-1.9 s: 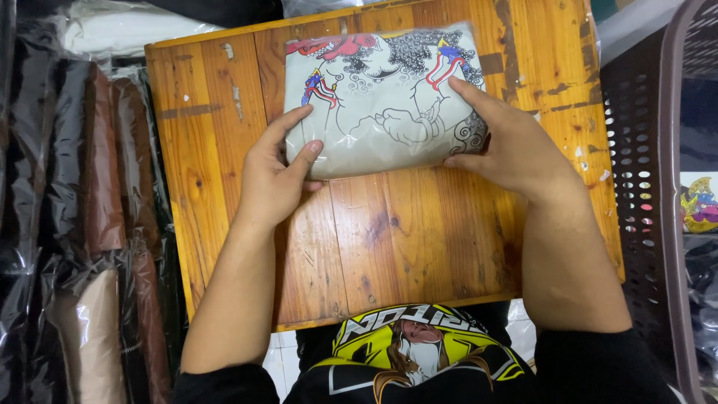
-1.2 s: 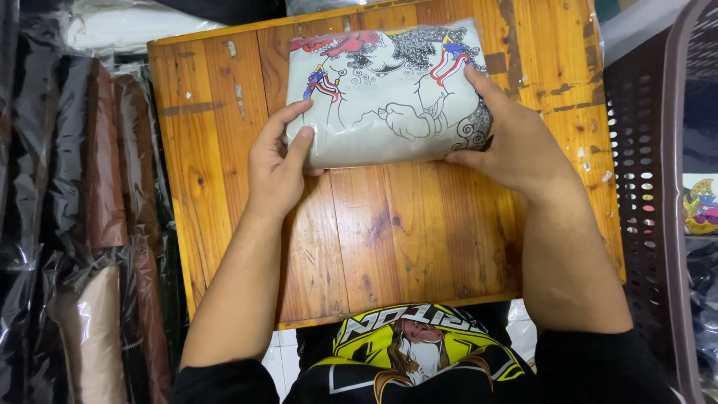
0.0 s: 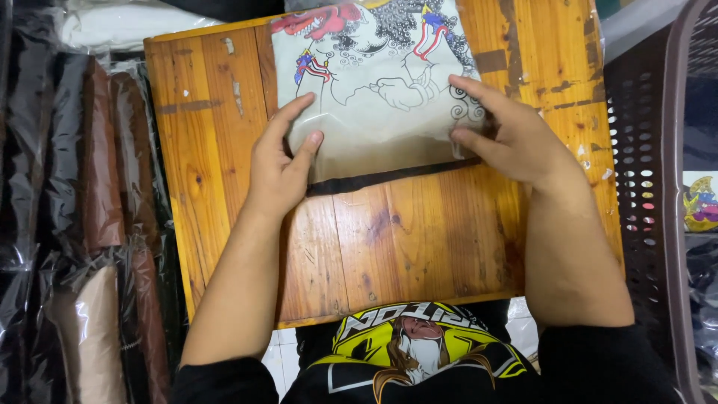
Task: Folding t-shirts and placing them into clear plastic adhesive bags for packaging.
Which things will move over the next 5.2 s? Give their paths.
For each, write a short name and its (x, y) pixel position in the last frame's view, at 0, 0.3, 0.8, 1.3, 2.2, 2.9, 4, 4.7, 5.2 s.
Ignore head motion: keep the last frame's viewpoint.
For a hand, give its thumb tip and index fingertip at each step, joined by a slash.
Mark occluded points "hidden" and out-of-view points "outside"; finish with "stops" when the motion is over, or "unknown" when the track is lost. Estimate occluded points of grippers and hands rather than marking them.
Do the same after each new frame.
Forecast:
bagged black printed t-shirt: (379, 92) (379, 94) (379, 99) (378, 98) (379, 105) (400, 111) (394, 87) outside outside
left hand: (316, 133)/(310, 99) (310, 133)/(299, 98) (313, 146)/(305, 113) (309, 133)/(295, 107) (290, 158)/(307, 103) (310, 139)/(311, 148) (296, 185)/(291, 140) outside outside
right hand: (461, 138)/(452, 78) (453, 165)/(452, 80) (456, 171)/(452, 92) (454, 151)/(464, 85) (497, 117)/(465, 75) (493, 94)/(482, 100) (464, 111)/(488, 64) outside outside

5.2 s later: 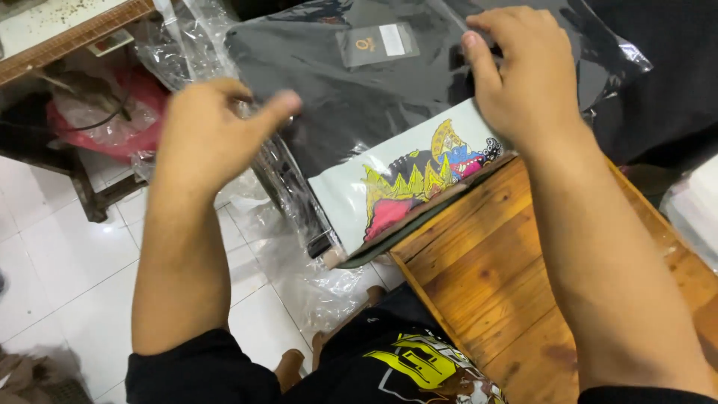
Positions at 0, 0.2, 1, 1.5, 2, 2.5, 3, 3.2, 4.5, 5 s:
bagged black printed t-shirt: (381, 118) (377, 127) (370, 132) (538, 101) stops
navy printed t-shirt: outside outside outside outside outside outside outside outside outside (711, 365)
clear plastic bag: outside outside outside outside outside outside outside outside outside (688, 379)
left hand: (298, 99)/(252, 93) (298, 43)/(268, 12) (384, 67)/(390, 32) (391, 148)/(423, 62) outside outside outside outside outside (699, 258)/(667, 283)
right hand: (471, 38)/(472, 24) (414, 118)/(424, 48) (368, 170)/(379, 80) (516, 226)/(532, 198) outside outside outside outside outside outside

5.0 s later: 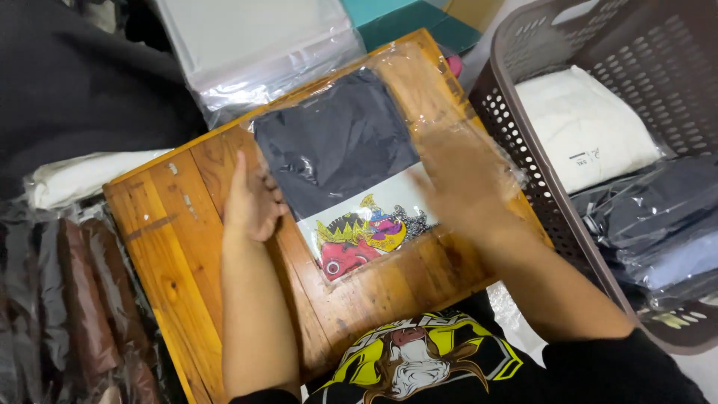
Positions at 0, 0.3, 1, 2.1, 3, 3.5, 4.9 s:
navy printed t-shirt: (342, 174) (342, 170) (313, 181) (309, 184) (313, 183) (312, 183) (330, 163)
clear plastic bag: (376, 163) (366, 161) (353, 169) (343, 176) (340, 174) (335, 175) (434, 181)
left hand: (239, 153)/(282, 158) (275, 172)/(261, 158) (239, 171)/(233, 167) (237, 188)/(238, 182) (254, 205)/(251, 203) (242, 196)/(239, 196) (408, 241)/(416, 240)
right hand: (411, 172)/(415, 142) (438, 161)/(453, 138) (453, 168)/(427, 146) (406, 180)/(386, 168) (360, 176)/(381, 174) (360, 188)/(365, 179) (425, 215)/(436, 127)

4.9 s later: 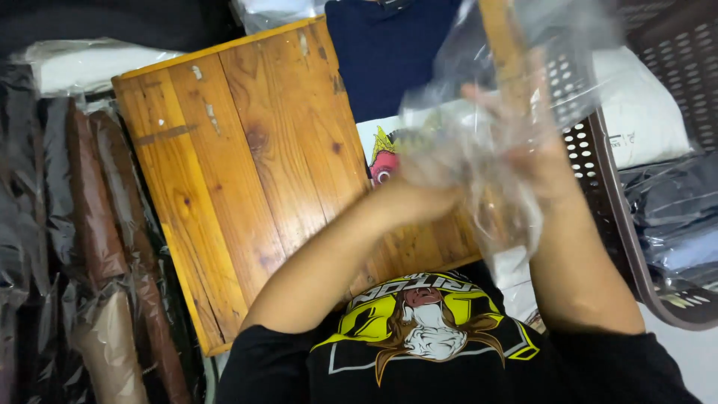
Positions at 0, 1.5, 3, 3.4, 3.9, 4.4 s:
navy printed t-shirt: (393, 84) (426, 86) (423, 92) (395, 130) (401, 118) (396, 115)
left hand: (451, 187)/(461, 187) (417, 154)/(406, 104) (380, 140)/(369, 131) (401, 201)/(386, 200) (317, 116)/(309, 111) (393, 135)/(388, 106)
right hand: (478, 160)/(536, 51) (487, 281)/(510, 252) (467, 132)/(482, 102) (435, 104)/(441, 57) (392, 204)/(394, 158) (433, 177)/(412, 117)

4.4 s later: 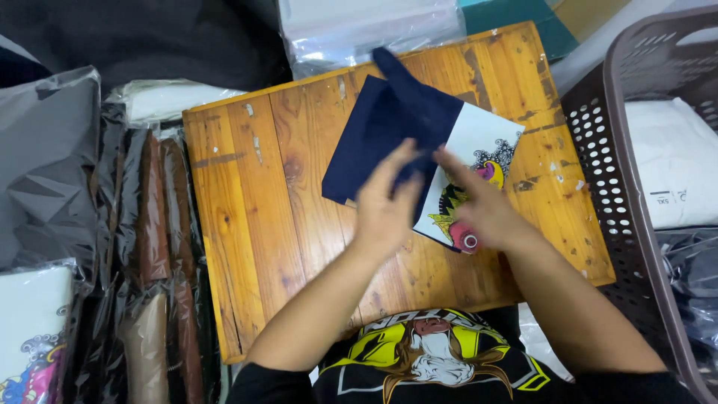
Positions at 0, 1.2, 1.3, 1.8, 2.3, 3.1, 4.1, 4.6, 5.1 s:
navy printed t-shirt: (421, 157) (442, 158) (442, 154) (455, 164) (475, 169) (402, 165) (362, 175) (363, 163) (396, 166)
left hand: (417, 175)/(415, 149) (473, 148)/(471, 146) (487, 158)/(488, 160) (449, 124)/(452, 123) (349, 134)/(344, 125) (381, 243)/(369, 187) (338, 214)/(332, 204) (219, 183)/(226, 159) (306, 197)/(275, 152)
right hand: (452, 218)/(441, 157) (497, 156)/(490, 142) (489, 167)/(490, 141) (507, 185)/(520, 159) (561, 201)/(583, 157) (541, 144)/(553, 103) (336, 170)/(343, 104) (364, 147)/(344, 102) (402, 169)/(392, 122)

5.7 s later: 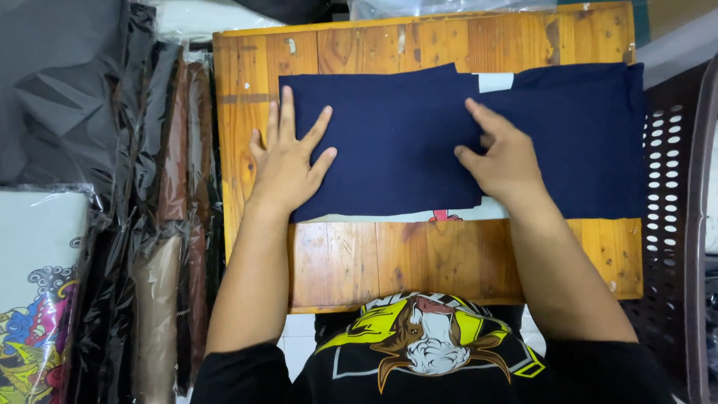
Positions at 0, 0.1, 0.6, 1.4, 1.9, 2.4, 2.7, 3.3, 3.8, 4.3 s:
navy printed t-shirt: (454, 144) (455, 143) (453, 143) (491, 161) (556, 155) (533, 170) (524, 160) (529, 164) (524, 163) (480, 139)
left hand: (332, 151)/(329, 112) (324, 148)/(307, 100) (301, 156)/(291, 153) (355, 129)/(350, 69) (462, 105)/(461, 87) (491, 133)/(490, 125) (469, 121)/(453, 112) (459, 152)/(460, 123) (452, 154)/(463, 118) (391, 172)/(392, 128)
right hand: (459, 153)/(467, 99) (465, 140)/(484, 93) (373, 205)/(387, 143) (390, 219)/(400, 145) (643, 176)/(608, 136) (584, 174)/(596, 158) (578, 177)/(588, 158) (588, 185)/(586, 190) (593, 193)/(587, 205) (558, 126)/(577, 120)

